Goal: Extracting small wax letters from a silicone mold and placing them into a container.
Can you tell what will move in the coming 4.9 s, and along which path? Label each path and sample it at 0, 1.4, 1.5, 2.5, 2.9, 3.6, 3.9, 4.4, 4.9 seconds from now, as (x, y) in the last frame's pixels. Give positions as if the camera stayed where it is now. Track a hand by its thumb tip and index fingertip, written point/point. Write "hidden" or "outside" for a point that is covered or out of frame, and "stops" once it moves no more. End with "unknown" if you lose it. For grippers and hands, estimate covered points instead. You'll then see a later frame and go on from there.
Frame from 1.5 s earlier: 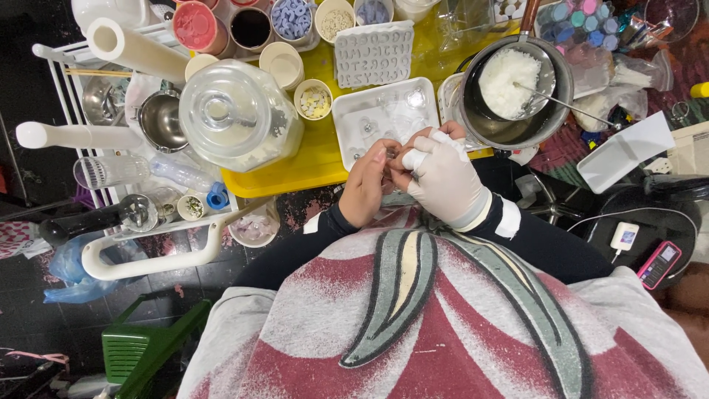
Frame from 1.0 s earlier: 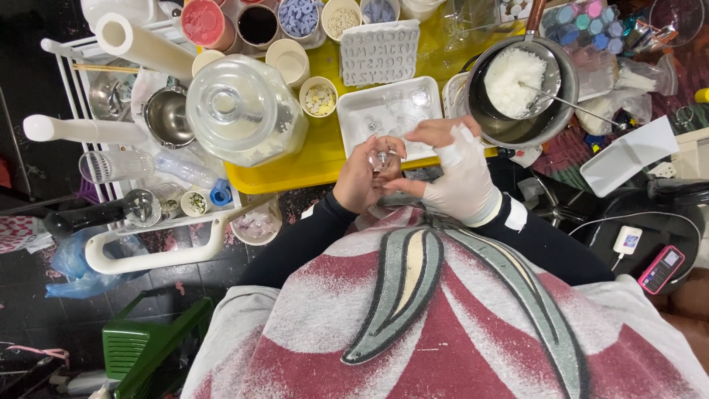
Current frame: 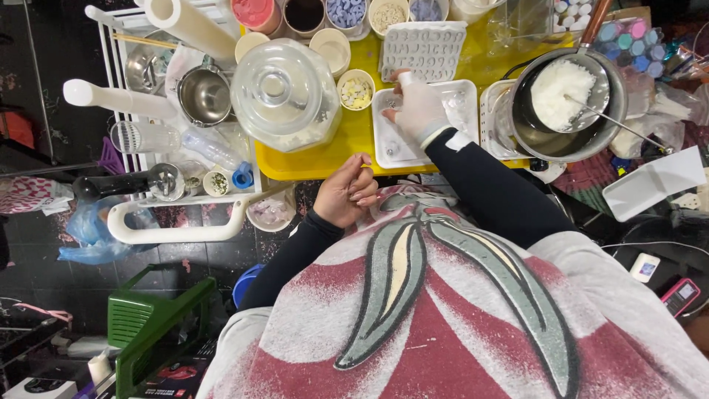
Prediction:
small clear plastic tealight cup: hidden (398, 172) (389, 176) (342, 192) (357, 187) (365, 179) (369, 177) (407, 184) (424, 186)
small yellow and white adhesive dots: hidden hidden hidden hidden hidden hidden hidden (424, 170) (438, 164)
left hand: (354, 156)/(365, 164) (389, 146)/(409, 167) (383, 152)/(393, 169) (342, 155)/(352, 181) (362, 152)/(369, 176) (365, 150)/(375, 167) (373, 142)/(380, 157) (419, 154)/(422, 168) (431, 154)/(434, 167)
right hand: (384, 113)/(392, 78) (410, 178)/(403, 175) (402, 175)/(398, 171) (373, 103)/(379, 91) (381, 98)/(382, 91) (372, 93)/(378, 87) (392, 132)/(394, 126) (433, 173)/(433, 168) (442, 175)/(455, 163)

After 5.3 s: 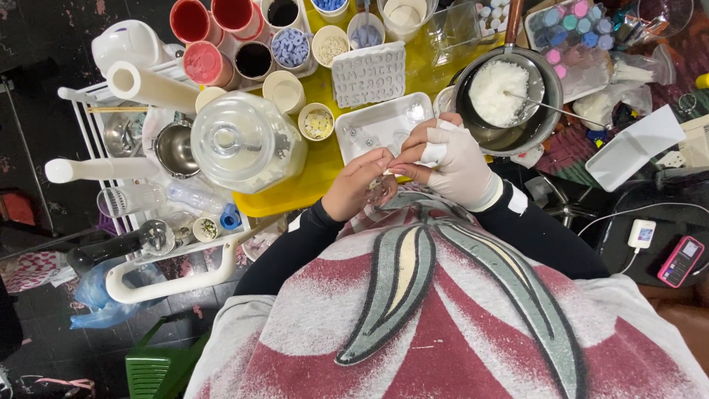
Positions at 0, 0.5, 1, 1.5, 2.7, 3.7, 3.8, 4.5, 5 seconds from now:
small clear plastic tealight cup: (379, 192) (374, 190) (369, 197) (366, 192) (369, 180) (350, 148) (349, 149) (357, 180) (362, 182)
small yellow and white adhesive dots: (388, 171) (380, 170) (372, 162) (371, 164) hidden (358, 165) (357, 165) hidden hidden
left hand: (384, 157)/(393, 174) (376, 156)/(387, 176) (374, 167)/(385, 165) (368, 169)/(383, 166) (365, 157)/(375, 159) (334, 127)/(359, 136) (331, 126)/(359, 139) (316, 153)/(376, 139) (323, 136)/(381, 137)
right hand: (395, 175)/(397, 164) (387, 175)/(388, 166) (385, 164)/(385, 157) (384, 163)/(384, 160) (389, 173)/(386, 164) (379, 179)/(384, 177) (383, 172)/(390, 168) (371, 182)/(369, 178) (365, 181)/(364, 171)

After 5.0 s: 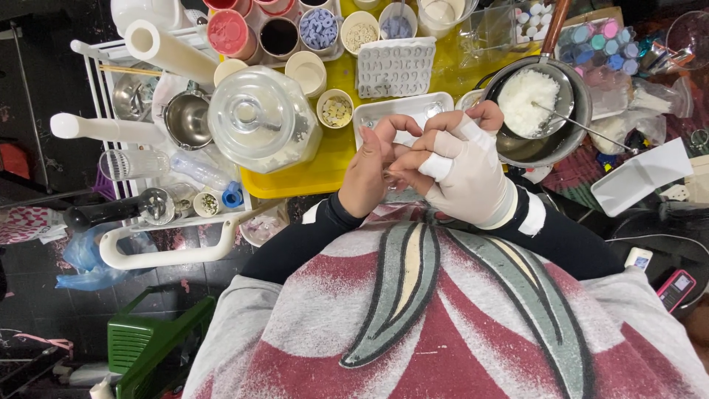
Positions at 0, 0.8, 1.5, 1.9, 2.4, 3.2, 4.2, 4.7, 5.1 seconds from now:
small clear plastic tealight cup: (392, 177) (394, 177) (375, 182) (375, 188) (389, 189) (387, 184) (389, 182) (388, 184) (394, 185)
left hand: (362, 125)/(417, 134) (364, 122)/(420, 131) (376, 129)/(432, 156) (374, 135)/(427, 153) (382, 143)/(431, 145) (383, 133)/(429, 139) (371, 126)/(423, 132) (366, 126)/(427, 122) (377, 129)/(425, 120)
right hand: (398, 176)/(400, 166) (397, 174)/(401, 164) (439, 146)/(445, 145) (450, 153)/(431, 153) (425, 157)/(439, 147) (412, 184)/(413, 171) (398, 177)/(396, 176) (396, 176)/(397, 173) (406, 183)/(404, 180)

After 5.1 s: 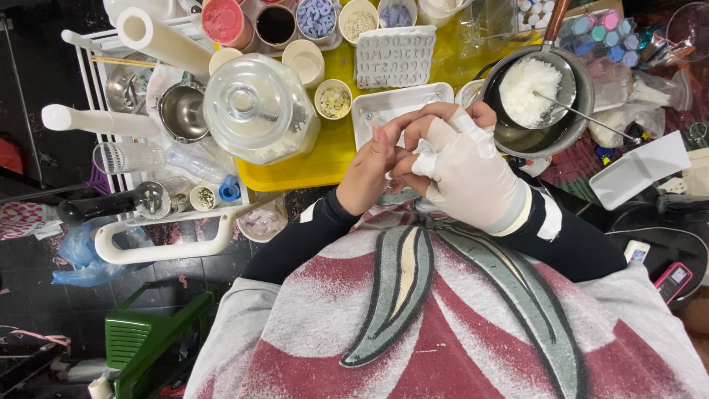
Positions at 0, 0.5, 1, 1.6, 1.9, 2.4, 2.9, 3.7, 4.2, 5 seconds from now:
small clear plastic tealight cup: (393, 182) (394, 183) (395, 180) (396, 177) (396, 177) (395, 175) (384, 141) (379, 158) (380, 162) (373, 168)
left hand: (376, 124)/(424, 115) (379, 124)/(430, 121) (382, 122)/(428, 114) (384, 123)/(427, 114) (384, 121)/(428, 115) (382, 119)/(426, 116) (364, 115)/(396, 131) (373, 120)/(386, 148) (377, 126)/(400, 153) (371, 130)/(396, 154)
right hand: (406, 179)/(404, 177) (411, 184)/(400, 181) (411, 176)/(404, 172) (410, 177)/(403, 171) (413, 181)/(403, 174) (407, 174)/(406, 168) (407, 169)/(408, 161) (446, 171)/(451, 161) (489, 52)/(495, 33) (482, 11)/outside

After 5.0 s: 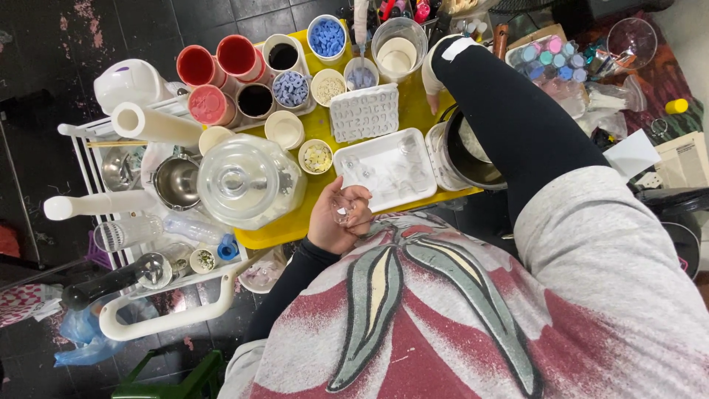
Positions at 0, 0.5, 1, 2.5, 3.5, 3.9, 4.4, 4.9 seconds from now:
small clear plastic tealight cup: (345, 213) (343, 210) (343, 210) (360, 216) (371, 228) stops
short candle wick with metal tab: hidden hidden hidden (362, 195) (377, 207) stops
left hand: (338, 178)/(364, 198) (338, 177)/(366, 196) (337, 178)/(368, 195) (354, 184)/(373, 188) (371, 193)/(383, 210) (376, 193)/(386, 210) (371, 192)/(383, 206) (371, 192)/(389, 204)
right hand: (423, 60)/(433, 42) (428, 69)/(443, 50) (417, 41)/(436, 25) (388, 218)/(370, 209) (382, 205)/(379, 200) (388, 194)/(389, 192) (388, 199)/(382, 182) (387, 203)/(384, 192)

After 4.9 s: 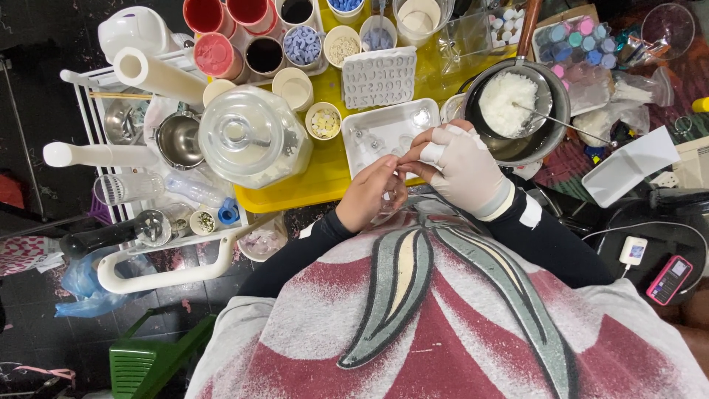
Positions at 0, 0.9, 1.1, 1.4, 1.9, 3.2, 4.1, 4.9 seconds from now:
small clear plastic tealight cup: (389, 199) (376, 186) (375, 184) (375, 184) (376, 185) (377, 184) (382, 186) (394, 130)
short candle wick with metal tab: (397, 171) (373, 182) (372, 182) hidden hidden hidden (377, 181) (391, 130)
left hand: (389, 160)/(406, 175) (330, 146)/(392, 143) (329, 148)/(391, 145) (335, 150)/(391, 147) (339, 152)/(393, 148) (346, 156)/(388, 148) (342, 151)/(386, 142) (330, 151)/(362, 152)
right hand: (406, 171)/(405, 159) (382, 188)/(386, 181) (382, 192)/(382, 184) (380, 193)/(382, 187) (381, 193)/(388, 187) (381, 192)/(383, 186) (383, 189)/(388, 180) (389, 147)/(397, 109)

